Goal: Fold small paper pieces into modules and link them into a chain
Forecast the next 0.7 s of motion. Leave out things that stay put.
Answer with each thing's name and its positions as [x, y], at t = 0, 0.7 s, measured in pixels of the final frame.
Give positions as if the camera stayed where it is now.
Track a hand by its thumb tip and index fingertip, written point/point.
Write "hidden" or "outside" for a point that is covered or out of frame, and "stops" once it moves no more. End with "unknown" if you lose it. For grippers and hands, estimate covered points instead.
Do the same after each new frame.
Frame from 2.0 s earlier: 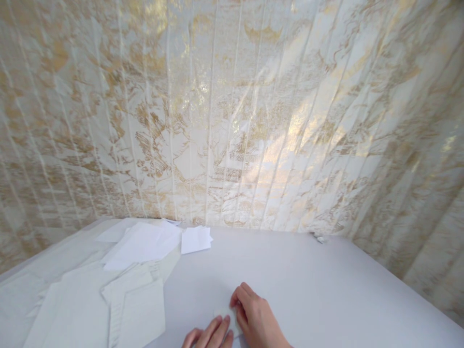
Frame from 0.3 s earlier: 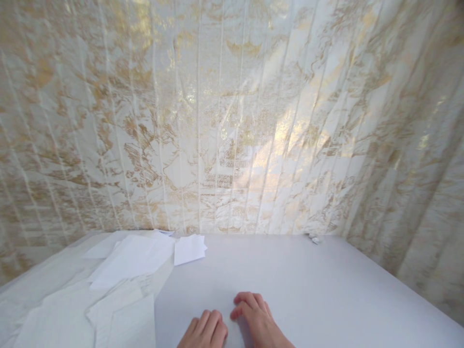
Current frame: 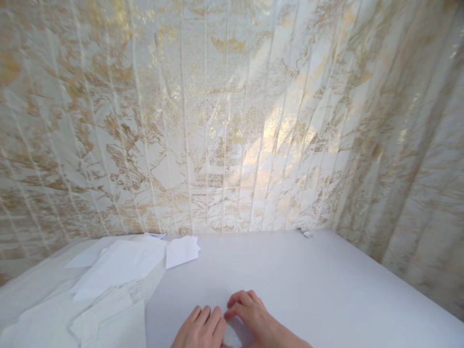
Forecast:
small folded white paper piece: [229, 333] [225, 342]
right hand: outside/[222, 321] [228, 328]/[232, 330]

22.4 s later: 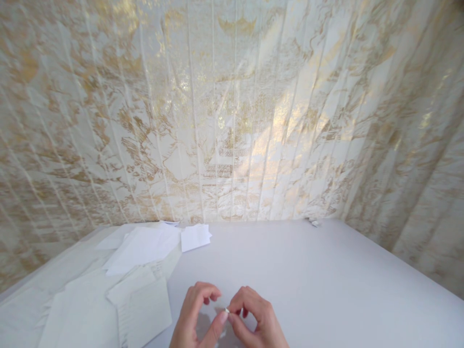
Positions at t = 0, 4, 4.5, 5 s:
right hand: [230, 312]/[231, 323] [231, 302]/[237, 312] [231, 306]/[235, 316] [229, 306]/[232, 314]

